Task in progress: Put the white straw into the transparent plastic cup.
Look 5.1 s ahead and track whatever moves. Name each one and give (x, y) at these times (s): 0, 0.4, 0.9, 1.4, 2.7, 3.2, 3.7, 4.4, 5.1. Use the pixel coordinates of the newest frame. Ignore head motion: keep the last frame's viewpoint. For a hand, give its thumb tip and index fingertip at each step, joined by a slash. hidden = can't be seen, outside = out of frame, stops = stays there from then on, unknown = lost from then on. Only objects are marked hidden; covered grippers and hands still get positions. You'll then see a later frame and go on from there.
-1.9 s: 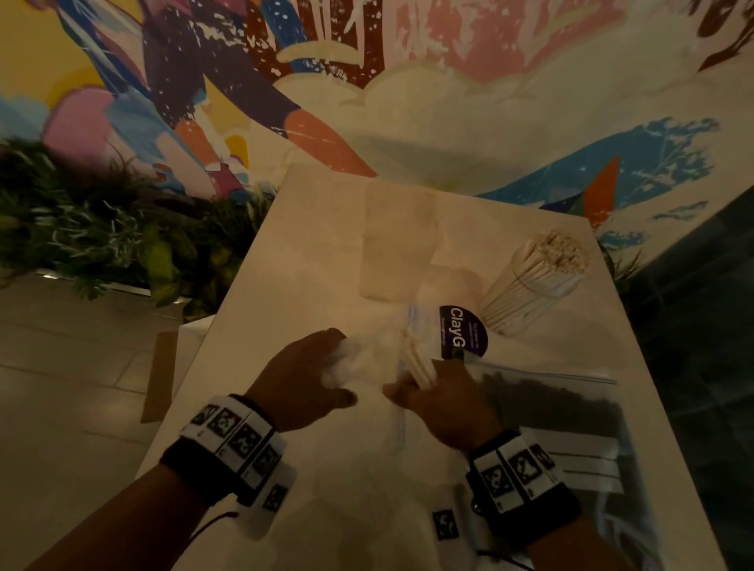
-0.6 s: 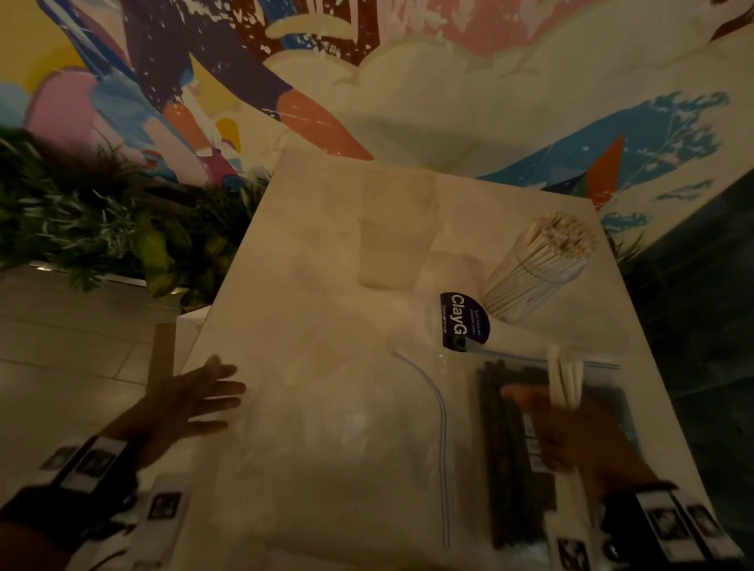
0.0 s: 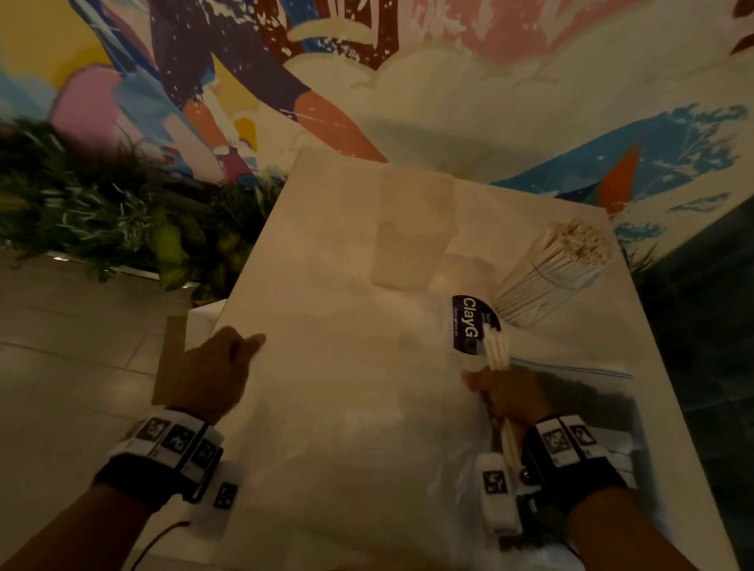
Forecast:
empty clear zip bag: (359, 424) (370, 415) (369, 422) (350, 451) (324, 388) stops
bunch of white straws: (504, 400) (512, 440) (501, 454) (484, 396) hidden (724, 197) (725, 186) (648, 196) (599, 231)
left hand: (259, 331)/(241, 359) (289, 372)/(268, 423) (297, 377)/(283, 414) (298, 435)/(282, 405) (526, 278)/(504, 231) (601, 282)/(546, 218) (602, 282)/(552, 219) (601, 284)/(550, 219) (618, 282)/(556, 225)
right hand: (463, 374)/(476, 390) (463, 402)/(481, 432) (453, 418)/(475, 442) (448, 372)/(461, 387) unknown

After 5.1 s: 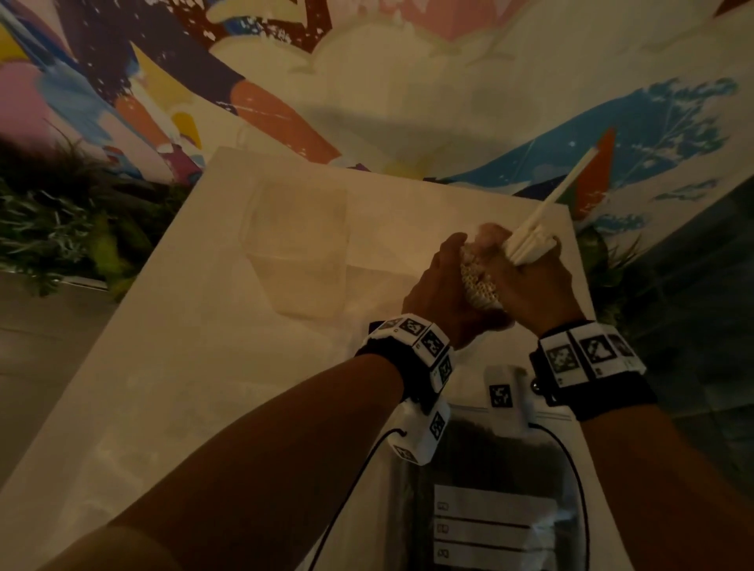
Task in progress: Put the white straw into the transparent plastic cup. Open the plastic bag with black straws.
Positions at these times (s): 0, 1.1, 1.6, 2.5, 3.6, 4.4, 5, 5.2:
zip bag of black straws: (489, 500) (489, 500) (489, 500) (477, 515) outside outside outside outside
left hand: (528, 323)/(468, 244) (515, 320)/(471, 237) (509, 316)/(440, 229) (424, 414)/(417, 390) unknown
right hand: (475, 233)/(499, 224) (469, 229)/(476, 214) (469, 237)/(481, 209) (490, 395)/(495, 389) unknown

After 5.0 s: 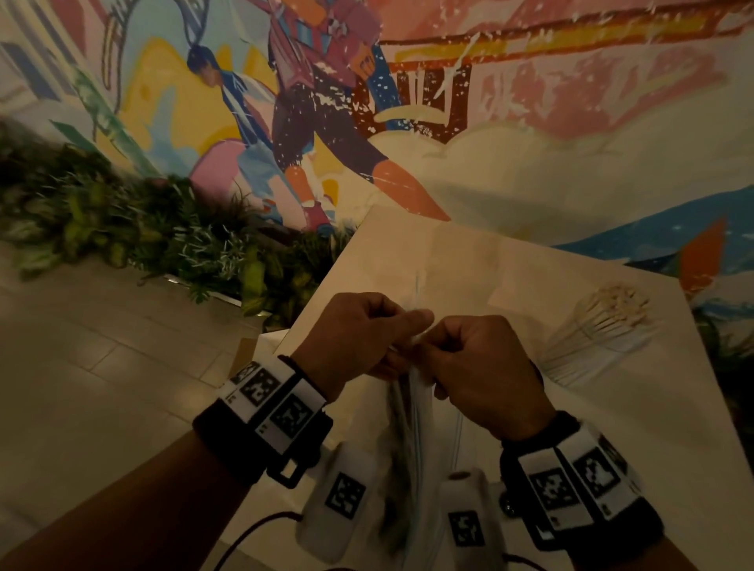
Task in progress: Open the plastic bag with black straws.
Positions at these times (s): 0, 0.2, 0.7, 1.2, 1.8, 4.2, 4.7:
zip bag of black straws: (409, 447) (402, 445) (390, 439) (378, 399) (386, 389) hidden (366, 396)
left hand: (429, 311)/(417, 326) (412, 317)/(414, 332) (397, 316)/(401, 331) (359, 314)/(391, 317) (368, 354)/(370, 363) unknown
right hand: (402, 332)/(415, 358) (391, 348)/(413, 362) (411, 333)/(411, 347) (425, 332)/(419, 346) (421, 355)/(413, 366) unknown

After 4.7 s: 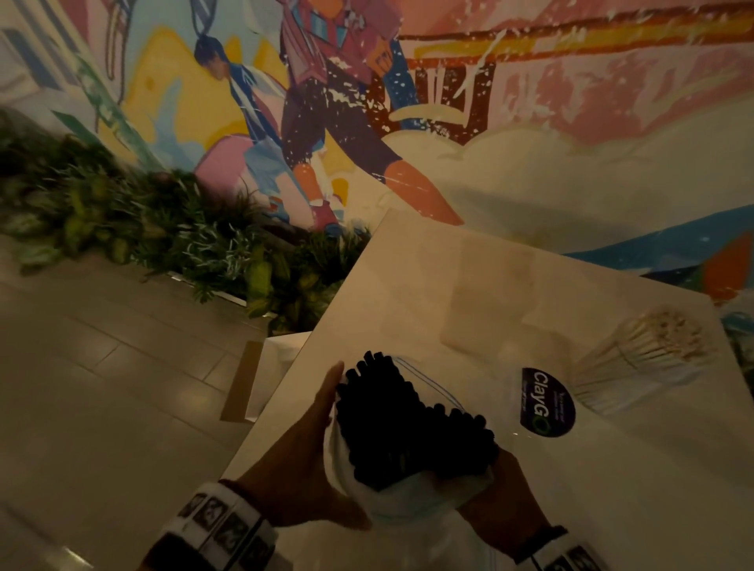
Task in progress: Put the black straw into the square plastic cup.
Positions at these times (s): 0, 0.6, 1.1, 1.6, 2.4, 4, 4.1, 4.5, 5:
zip bag of black straws: (406, 447) (413, 444) (408, 447) (415, 446) (417, 446) (433, 441) (433, 441) (430, 435) (434, 432)
small bunch of black straws: hidden hidden hidden (483, 449) (492, 446) (680, 333) (671, 259) (544, 249) (507, 299)
left hand: (377, 533)/(352, 365) (394, 456)/(381, 372) (414, 485)/(395, 363) (411, 450)/(401, 374) (402, 435)/(405, 375) (407, 435)/(407, 375) (406, 436)/(406, 374) (407, 431)/(404, 374) (405, 429)/(406, 372)
right hand: (421, 494)/(431, 452) (516, 480)/(497, 371) (429, 451)/(430, 400) (434, 461)/(470, 455) (448, 441)/(464, 451) outside/(724, 244) outside/(715, 189) (530, 222)/(541, 216) (525, 248)/(558, 231)

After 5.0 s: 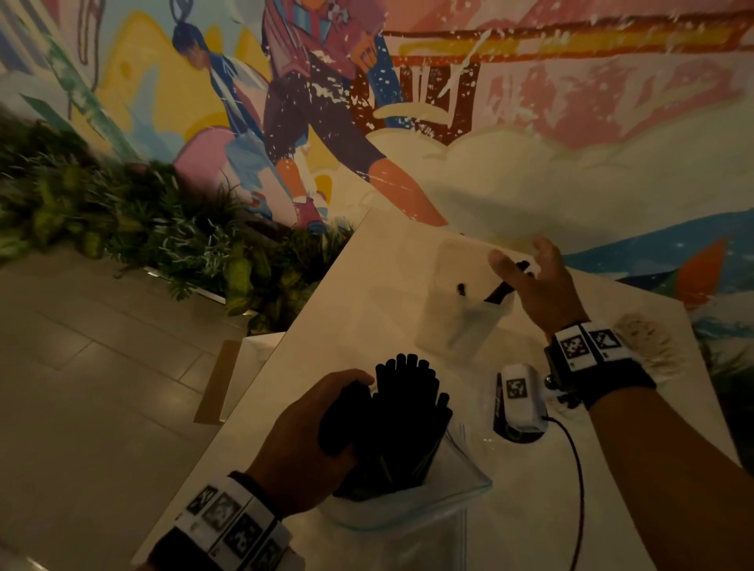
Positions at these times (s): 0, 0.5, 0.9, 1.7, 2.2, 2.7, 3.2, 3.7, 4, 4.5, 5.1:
zip bag of black straws: (397, 445) (398, 447) (386, 447) (388, 449) (383, 452) (386, 453) (392, 459) stops
bunch of black straws: hidden hidden hidden (448, 441) (448, 450) (459, 456) (491, 467) (658, 299) (546, 246) (500, 282) (454, 300)
left hand: (368, 441)/(370, 382) (372, 438)/(375, 375) (389, 476)/(377, 355) (379, 451)/(386, 376) (372, 451)/(380, 379) stops
right hand: (498, 254)/(532, 237) (453, 420)/(471, 342) (405, 443)/(428, 380) (413, 452)/(429, 435) (426, 453)/(428, 428) (422, 460)/(423, 460) (450, 473)/(464, 473) (607, 237)/(671, 220) (509, 218)/(523, 210) (493, 236)/(501, 249) (508, 258)/(544, 235)

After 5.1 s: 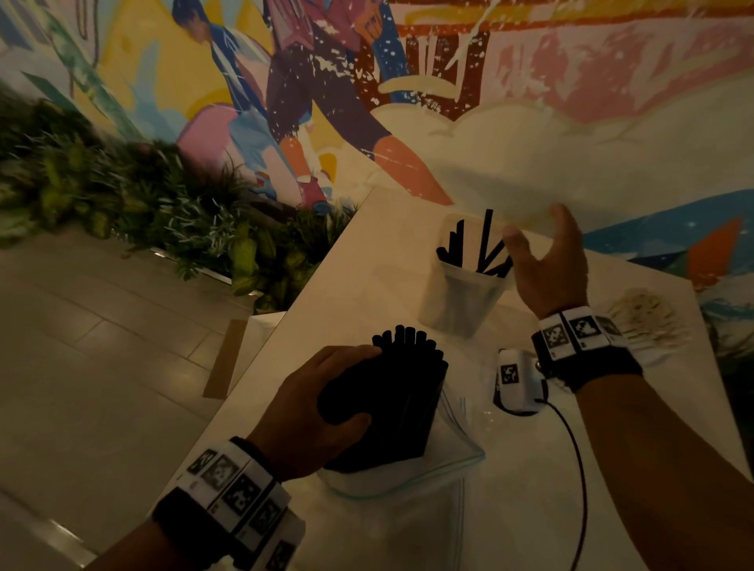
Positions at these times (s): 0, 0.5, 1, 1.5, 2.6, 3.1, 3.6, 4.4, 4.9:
zip bag of black straws: (395, 418) (387, 417) (384, 425) (378, 422) (383, 427) (386, 427) (387, 425) stops
thick bunch of black straws: hidden hidden hidden (446, 407) (454, 411) (456, 418) (467, 426) (490, 409) (644, 309)
right hand: (511, 229)/(550, 207) (406, 400)/(425, 333) (419, 415)/(455, 356) (417, 403)/(422, 380) (420, 413)/(439, 415) (427, 425)/(440, 426) (439, 419)/(454, 431) (469, 384)/(464, 383) (579, 276)/(610, 240)

